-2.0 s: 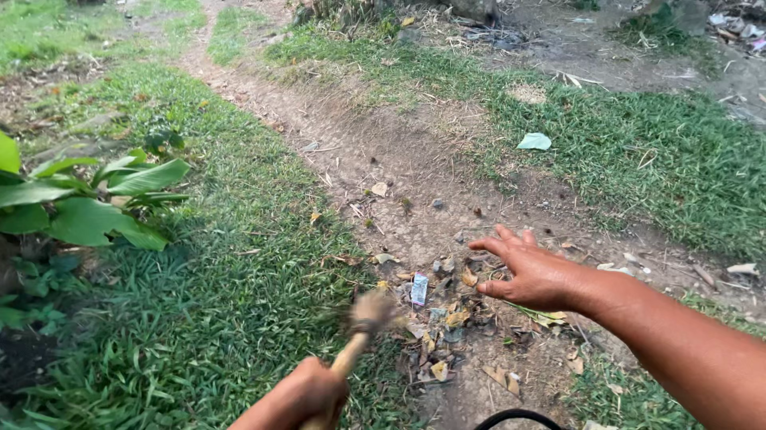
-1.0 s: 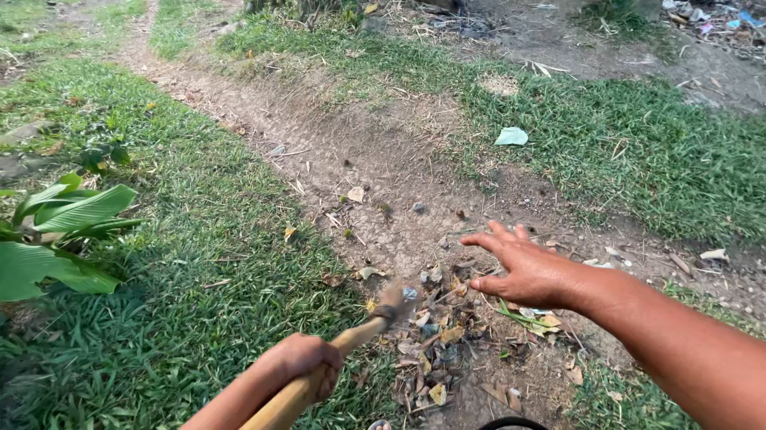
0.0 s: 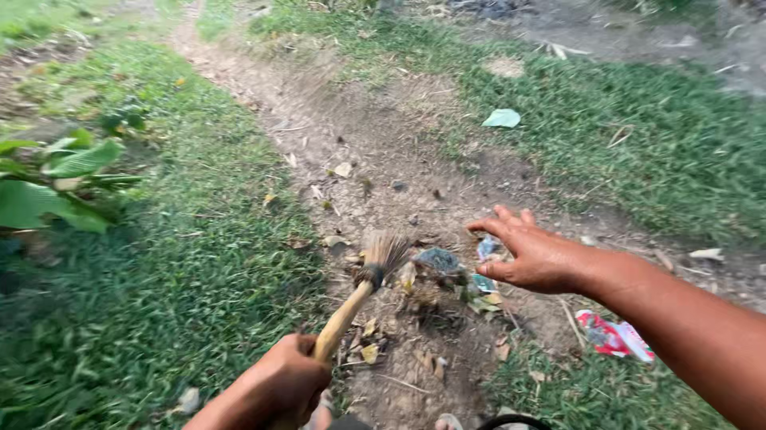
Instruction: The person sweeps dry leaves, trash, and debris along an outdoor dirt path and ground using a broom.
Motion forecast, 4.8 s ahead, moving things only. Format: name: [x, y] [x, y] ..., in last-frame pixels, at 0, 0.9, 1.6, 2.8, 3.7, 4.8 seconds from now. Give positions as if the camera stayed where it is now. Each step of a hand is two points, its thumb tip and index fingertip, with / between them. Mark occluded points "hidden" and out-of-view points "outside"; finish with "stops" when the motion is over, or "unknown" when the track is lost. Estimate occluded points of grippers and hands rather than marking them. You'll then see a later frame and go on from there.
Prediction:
wooden-handled stick broom: [341, 320] [422, 385] [368, 364] [355, 325] [466, 313] outside
pile of dry leaves and debris: [431, 293] [675, 319] [539, 298] [398, 255] [491, 274] outside
red and white wrapper: [614, 336] [614, 336] [614, 336] [614, 336] hidden outside
small blue and white wrapper: [488, 247] hidden [549, 258] hidden hidden hidden
small teal wrapper: [482, 283] hidden [503, 311] stops
left hand: [323, 377]/[324, 375] outside [368, 420]/[364, 421] [327, 361]/[322, 363] [439, 362]/[445, 346] outside
right hand: [480, 273]/[471, 228] [556, 296]/[525, 249] [559, 298]/[535, 248] [447, 273]/[443, 232] [507, 306]/[508, 256] outside

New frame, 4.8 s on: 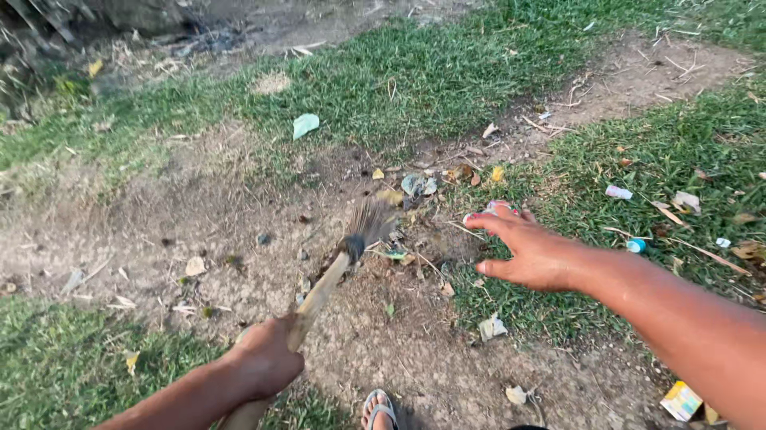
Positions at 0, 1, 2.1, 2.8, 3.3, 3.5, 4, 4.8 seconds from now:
wooden-handled stick broom: [316, 299] [247, 216] [243, 88] [257, 106] [285, 111] [279, 117] [210, 189] [215, 242]
pile of dry leaves and debris: [413, 221] [269, 145] [226, 59] [247, 92] [286, 103] [290, 117] [291, 94] [291, 94]
red and white wrapper: [497, 211] hidden outside outside outside outside outside hidden
left hand: [292, 361]/[299, 327] [241, 246]/[244, 242] [253, 131]/[278, 123] [267, 129]/[280, 128] [295, 149]/[304, 147] [301, 146]/[308, 141] [216, 226]/[220, 228] [229, 277]/[229, 275]
right hand: [478, 268]/[465, 221] [336, 177]/[324, 141] [188, 38]/[187, 33] [222, 74]/[221, 66] [232, 53]/[227, 44] [223, 61]/[222, 55] [257, 51]/[232, 31] [255, 94]/[237, 84]

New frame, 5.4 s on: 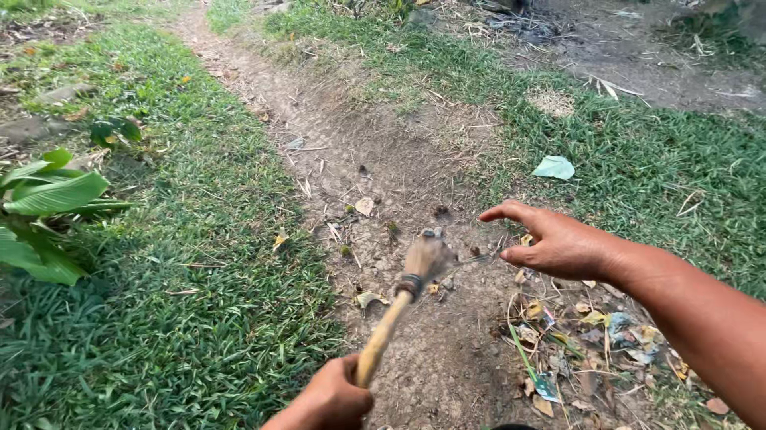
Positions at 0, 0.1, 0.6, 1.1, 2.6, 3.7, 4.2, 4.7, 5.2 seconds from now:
wooden-handled stick broom: [383, 331] [356, 321] [387, 341] [237, 316] [263, 232] [316, 198] [285, 157] [330, 136] [357, 149]
curled yellow leaf: [280, 240] [280, 240] [280, 240] [280, 240] [339, 159] [324, 133] [324, 133] [455, 97] [453, 85]
left hand: [367, 396]/[373, 368] [338, 389]/[342, 368] [371, 393]/[368, 385] [260, 357]/[259, 350] [258, 293]/[255, 272] [297, 221]/[300, 223] [287, 170]/[288, 176] [314, 148]/[317, 152] [351, 155]/[349, 162]
right hand: [494, 257]/[481, 220] [495, 256]/[478, 213] [474, 251]/[464, 203] [438, 236]/[426, 193] [369, 127]/[358, 96] [387, 91]/[387, 68] [403, 76]/[404, 55] [434, 69]/[440, 50] [445, 76]/[455, 58]

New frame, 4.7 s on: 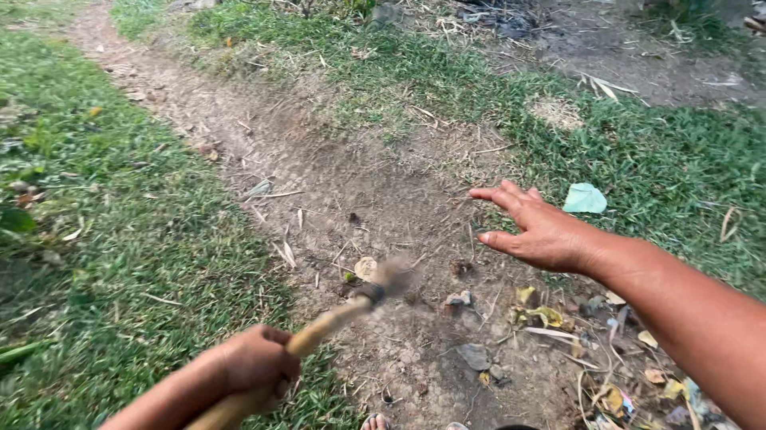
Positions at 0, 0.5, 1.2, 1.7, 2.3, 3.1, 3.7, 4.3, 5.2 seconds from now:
wooden-handled stick broom: [314, 333] [341, 295] [391, 281] [297, 285] [392, 344] [472, 357] [461, 401] [497, 407] [308, 350]
curled yellow leaf: [524, 294] [503, 253] [503, 253] hidden hidden hidden hidden hidden hidden
left hand: [296, 372]/[301, 370] [337, 312]/[334, 316] [388, 300]/[386, 305] [295, 309]/[291, 307] [354, 403]/[361, 387] [440, 413]/[436, 405] outside outside [314, 394]/[316, 387]
right hand: [476, 240]/[468, 193] [491, 243]/[489, 198] [494, 251]/[492, 205] [498, 247]/[499, 200] [507, 251]/[504, 200] [617, 319]/[614, 260] [623, 324]/[617, 266] [580, 315]/[581, 256] [471, 237]/[461, 193]

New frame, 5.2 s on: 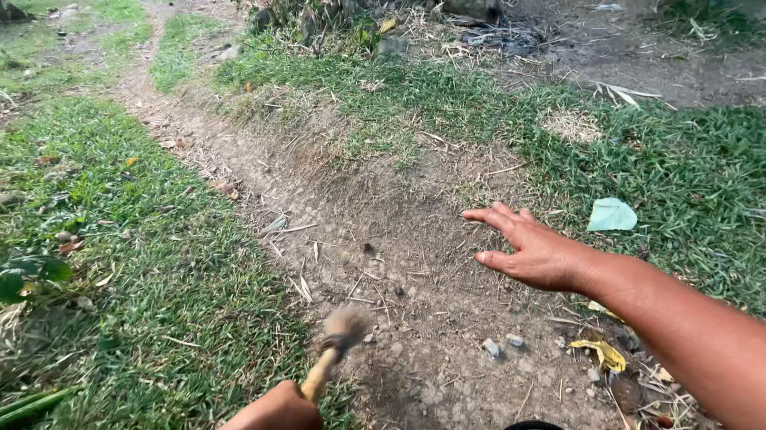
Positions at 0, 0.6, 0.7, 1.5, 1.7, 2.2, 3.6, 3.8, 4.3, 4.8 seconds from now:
wooden-handled stick broom: [321, 371] [325, 300] [290, 312] [305, 267] [244, 283] [238, 206] [353, 209] [347, 187] [269, 292] [292, 294]
left hand: [324, 417]/[327, 410] [318, 346]/[322, 342] [281, 353]/[283, 351] [282, 310]/[290, 305] [239, 317]/[244, 315] [216, 230]/[225, 233] [327, 233]/[329, 242] [323, 214]/[343, 212] [269, 300]/[263, 310] [242, 314]/[257, 297]
right hand: [474, 258]/[466, 216] [409, 222]/[398, 187] [396, 214]/[384, 178] [379, 155]/[368, 126] [361, 146]/[352, 121] [321, 110]/[322, 88] [420, 130]/[427, 101] [423, 143]/[431, 111] [418, 214]/[431, 166] [478, 302]/[505, 241]

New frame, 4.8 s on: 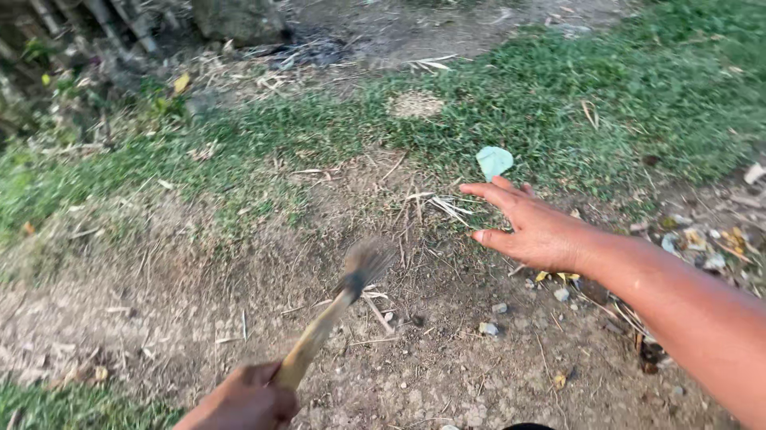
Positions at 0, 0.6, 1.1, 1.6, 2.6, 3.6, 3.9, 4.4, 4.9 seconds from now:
wooden-handled stick broom: [314, 337] [400, 282] [323, 416] [317, 336] [405, 388] [463, 349] [450, 317] [501, 328] [512, 281]
pile of dry leaves and debris: [682, 263] [682, 263] [682, 263] [682, 263] [636, 336] [640, 333] [635, 328] [673, 348] [680, 324]
left hand: [285, 385]/[280, 364] [391, 333]/[390, 293] [318, 425]/outside [286, 395]/[299, 340] [373, 425]/[389, 406] [401, 383]/[404, 380] [439, 328]/[435, 330] [433, 356]/[462, 328] [489, 300]/[490, 288]
right hand: [475, 237]/[463, 187] [508, 269]/[497, 210] [495, 320]/[491, 255] [473, 356]/[471, 286] [540, 356]/[554, 289] [671, 384]/[701, 316] [670, 396]/[702, 331] [707, 420]/[761, 368] outside

